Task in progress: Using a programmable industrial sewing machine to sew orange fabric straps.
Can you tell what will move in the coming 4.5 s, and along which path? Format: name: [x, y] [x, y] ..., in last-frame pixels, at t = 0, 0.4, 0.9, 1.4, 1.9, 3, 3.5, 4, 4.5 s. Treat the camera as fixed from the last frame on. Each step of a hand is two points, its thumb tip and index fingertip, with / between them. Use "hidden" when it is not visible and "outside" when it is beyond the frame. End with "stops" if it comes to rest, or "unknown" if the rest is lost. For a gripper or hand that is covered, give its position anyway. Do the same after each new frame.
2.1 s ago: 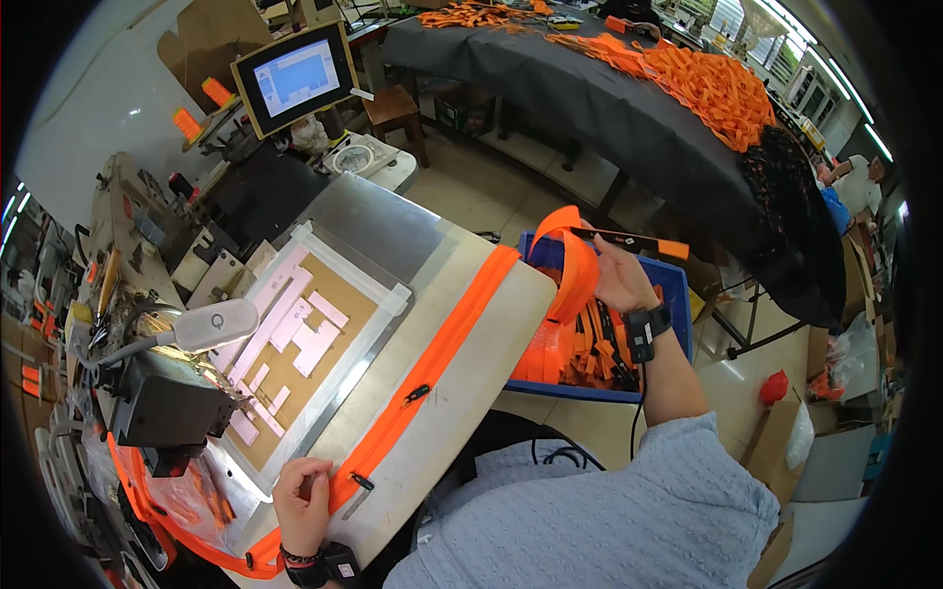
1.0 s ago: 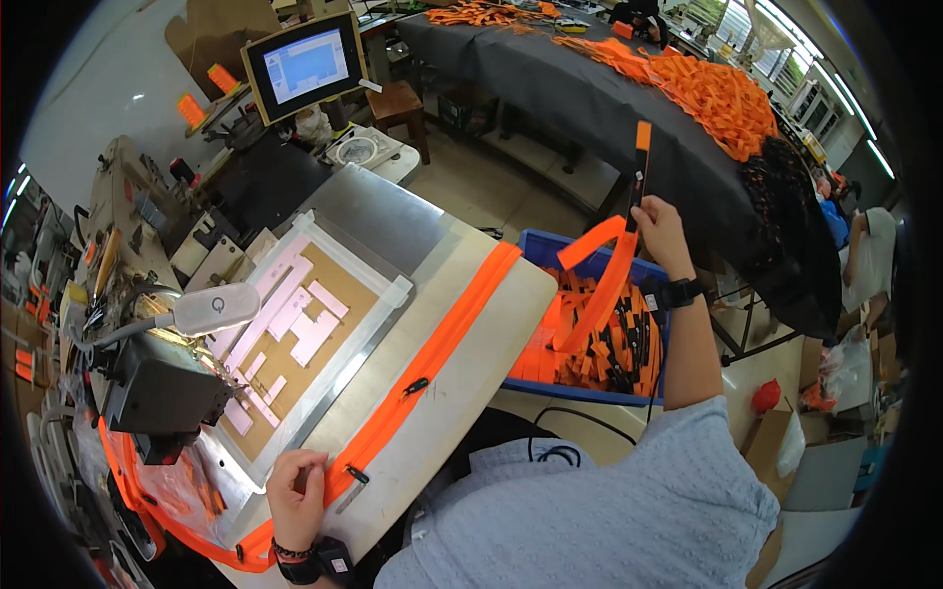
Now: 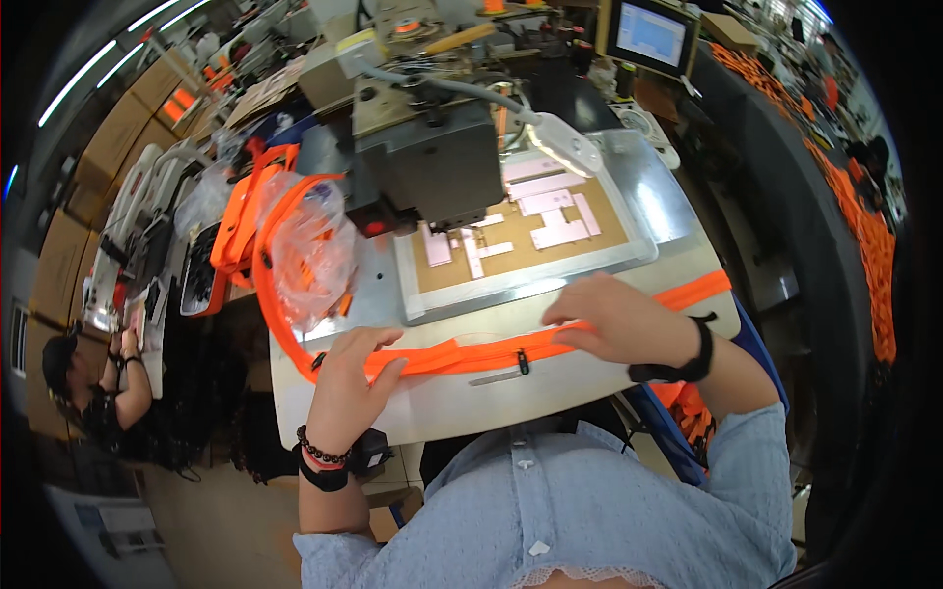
long orange zipper with black pulls: [265, 280] [269, 315] [479, 320] [559, 278] [506, 278] [550, 269] [550, 269] [531, 283] [561, 293]
short darker orange webbing strip: hidden [364, 194] [364, 194] [364, 194] [364, 194] [484, 437] [759, 404] hidden hidden
left hand: [400, 363]/[397, 339] [397, 367]/[393, 352] [333, 327]/[333, 310] [460, 301]/[463, 284] [426, 262]/[409, 236] [463, 458]/[462, 436] [429, 318]/[428, 289] [457, 306]/[448, 297] [452, 321]/[445, 305]
right hand: [561, 343]/[555, 324] [444, 373]/[438, 334] [750, 279]/[739, 278] [723, 183]/[714, 151] [519, 292]/[521, 275] [545, 461]/[503, 427] [752, 398]/[765, 395] [563, 309]/[550, 271] [673, 292]/[672, 280]

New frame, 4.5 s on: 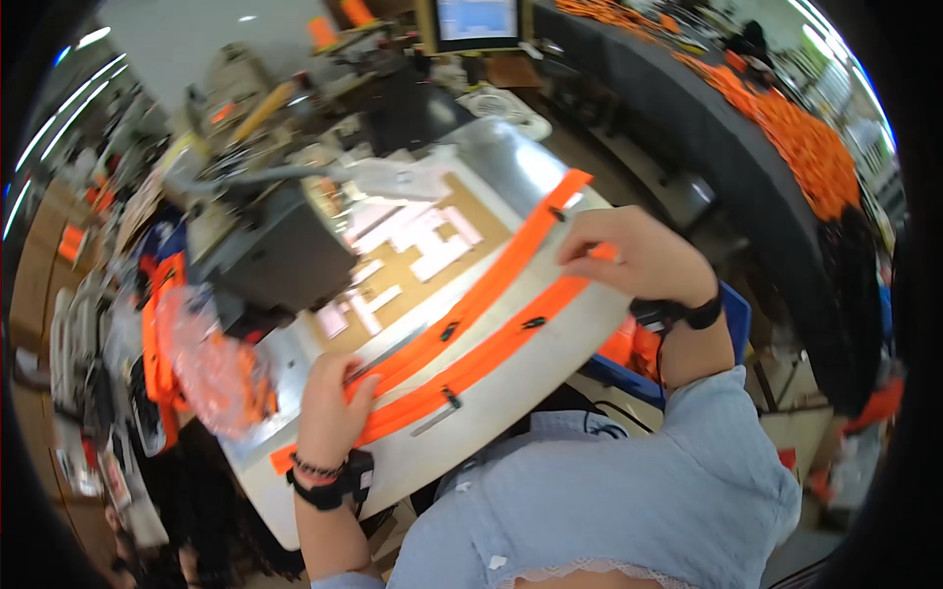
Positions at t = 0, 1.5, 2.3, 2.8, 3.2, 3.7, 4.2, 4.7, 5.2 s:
long orange zipper with black pulls: [469, 309] [445, 320] stops
short bright orange fabric strip: hidden hidden hidden [640, 329] [662, 279] [423, 355] [393, 346] [393, 325] [400, 311]
left hand: [372, 381]/[359, 367] [354, 363]/[359, 364] [350, 360]/[353, 362] [356, 368]/[356, 370] [377, 381]/[380, 371] [413, 376]/[408, 346] [380, 344]/[379, 342] [359, 338]/[372, 333] [361, 369]/[363, 356]
right hand: [575, 274]/[570, 261] [618, 358]/[628, 349] [620, 333]/[627, 323] [643, 335]/[640, 333] [669, 272]/[658, 269] [406, 343]/[404, 324] [393, 322]/[386, 328] [409, 313]/[420, 319] [447, 260]/[439, 259]

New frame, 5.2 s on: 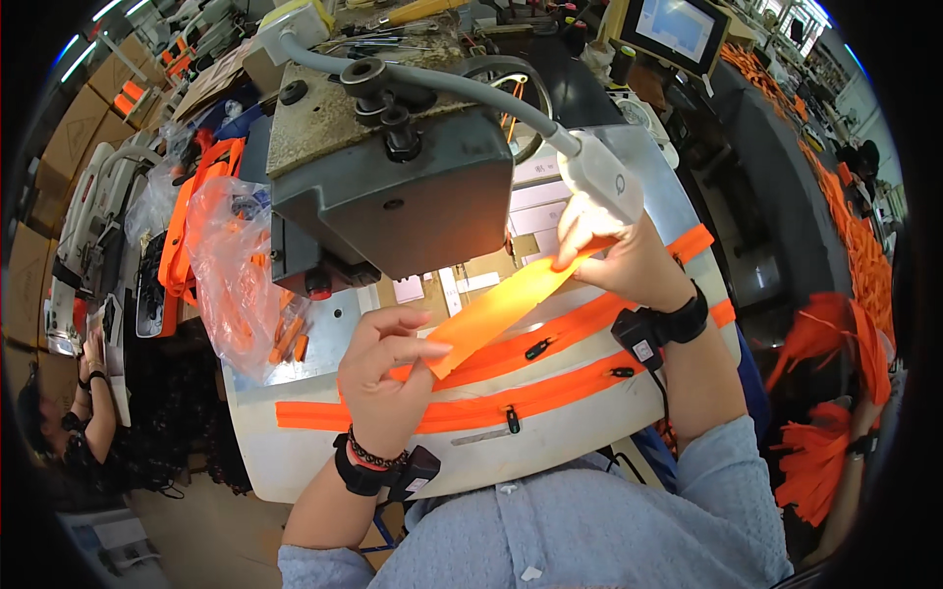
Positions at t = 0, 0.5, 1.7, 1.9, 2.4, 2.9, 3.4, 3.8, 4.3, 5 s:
short bright orange fabric strip: [498, 309] [499, 310] [503, 291] [501, 288] [513, 289] [517, 294] [514, 298] [505, 288] [505, 281] [508, 302]
left hand: [424, 356]/[437, 346] [430, 365]/[436, 362] [414, 327]/[419, 327] [413, 326]/[418, 324] [413, 343]/[414, 328] [415, 364]/[412, 357] [420, 364]/[414, 362] [419, 348]/[409, 334] [403, 327]/[417, 327] [434, 333]/[436, 329]
right hand: [567, 271]/[563, 268] [566, 262]/[561, 255] [580, 263]/[566, 245] [579, 255]/[570, 249] [584, 249]/[575, 245] [593, 255]/[595, 240] [595, 253]/[593, 235] [578, 249]/[588, 243] [589, 256]/[577, 267] [573, 273]/[566, 267]

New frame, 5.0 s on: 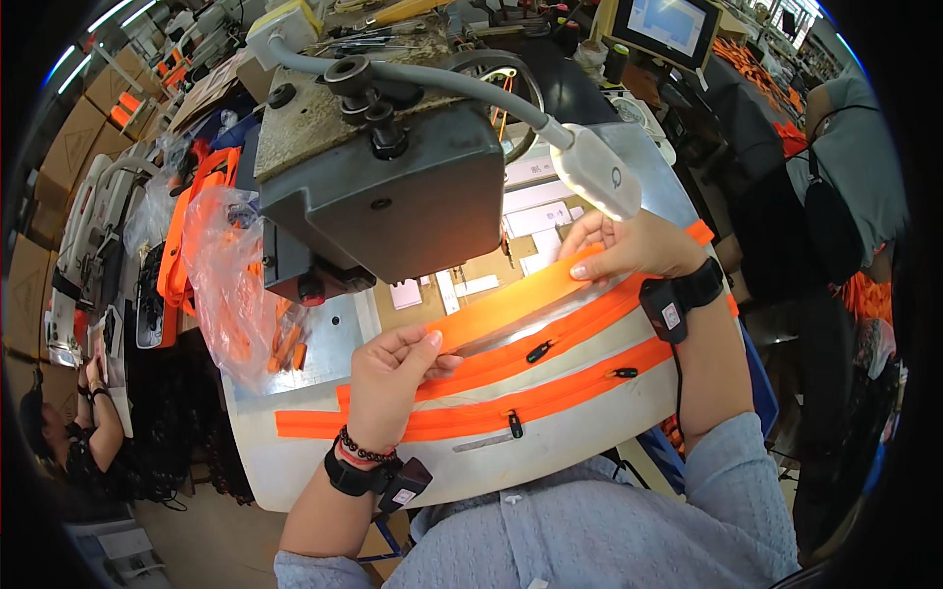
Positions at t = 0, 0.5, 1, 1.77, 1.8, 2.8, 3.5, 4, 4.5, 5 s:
short bright orange fabric strip: [508, 305] [507, 298] [512, 288] [466, 266] [466, 266] [465, 263] [456, 271] [499, 278] stops
left hand: [434, 337]/[436, 334] [428, 341]/[426, 333] [422, 341]/[430, 339] [381, 326]/[390, 314] [381, 324]/[391, 314] [389, 332]/[403, 318] [379, 326]/[399, 313] [410, 332]/[421, 327] [413, 321]/[431, 316] [420, 319]/[436, 318]
right hand: [574, 274]/[566, 268] [575, 260]/[569, 264] [580, 242]/[572, 249] [537, 227]/[541, 227] [536, 228]/[540, 228] [530, 218]/[525, 214] [520, 218]/[517, 225] [566, 223]/[561, 238] [572, 223]/[562, 231] [518, 289]/[514, 280]

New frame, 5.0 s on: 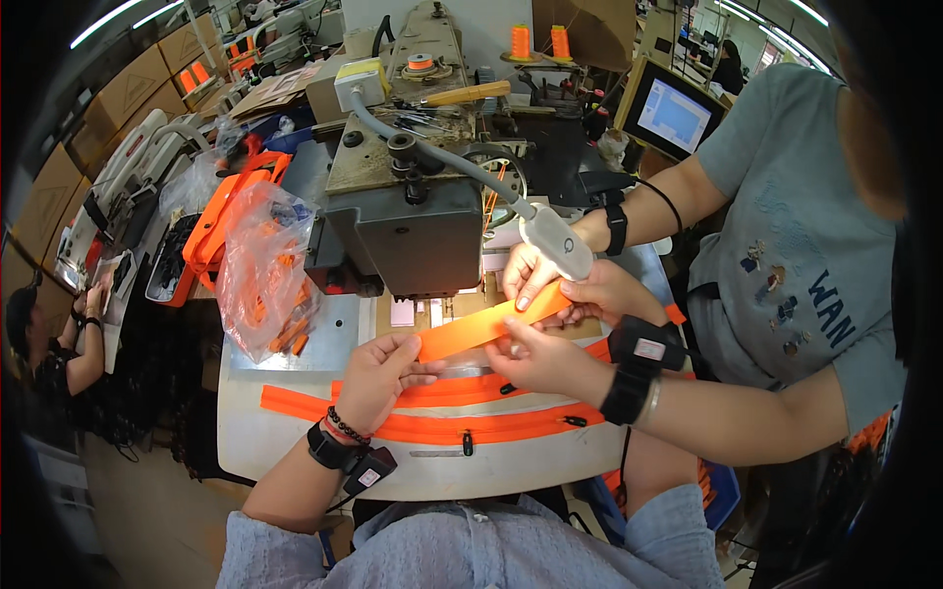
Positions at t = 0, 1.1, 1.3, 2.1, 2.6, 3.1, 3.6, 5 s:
short bright orange fabric strip: [486, 325] [491, 339] [491, 334] [503, 330] [493, 347] [476, 315] [485, 305] [516, 299]
left hand: [411, 339]/[423, 342] [419, 371]/[432, 362] [420, 373]/[433, 365] [426, 368]/[433, 360] [443, 345]/[443, 347] [440, 326]/[440, 329] [432, 337]/[445, 318] [445, 339]/[453, 314]
right hand: [499, 336]/[496, 327] [509, 360]/[509, 341] [524, 344]/[517, 333] [537, 337]/[525, 330] [535, 317]/[510, 317] [477, 319]/[483, 323] [478, 299]/[479, 307] [556, 275]/[557, 261]

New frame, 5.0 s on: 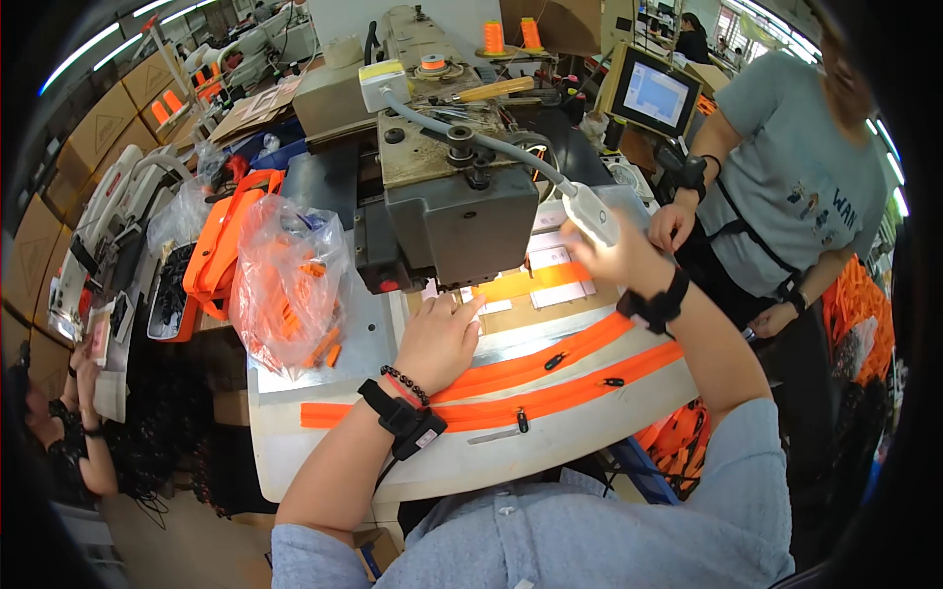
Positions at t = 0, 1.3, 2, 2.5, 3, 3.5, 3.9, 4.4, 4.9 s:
long orange zipper with black pulls: [572, 349] [572, 349] [572, 349] [572, 349] [572, 349] [572, 349] [572, 349] [515, 372] [556, 325]
short bright orange fabric strip: [528, 281] [542, 272] [505, 295] [531, 281] stops
left hand: [474, 327]/[478, 302] [470, 328]/[476, 292] [440, 316]/[447, 307] [461, 326]/[476, 304] [435, 308]/[429, 299] [447, 317]/[435, 309] [405, 295]/[397, 296] [413, 330]/[408, 319] [469, 366]/[457, 352]
right hand: [570, 251]/[569, 238] [512, 329]/[491, 299] [495, 315]/[479, 289] [504, 358]/[482, 332] [500, 350]/[485, 327] [535, 342]/[516, 312] [561, 306]/[545, 296] [532, 372]/[522, 353] [557, 323]/[554, 312]

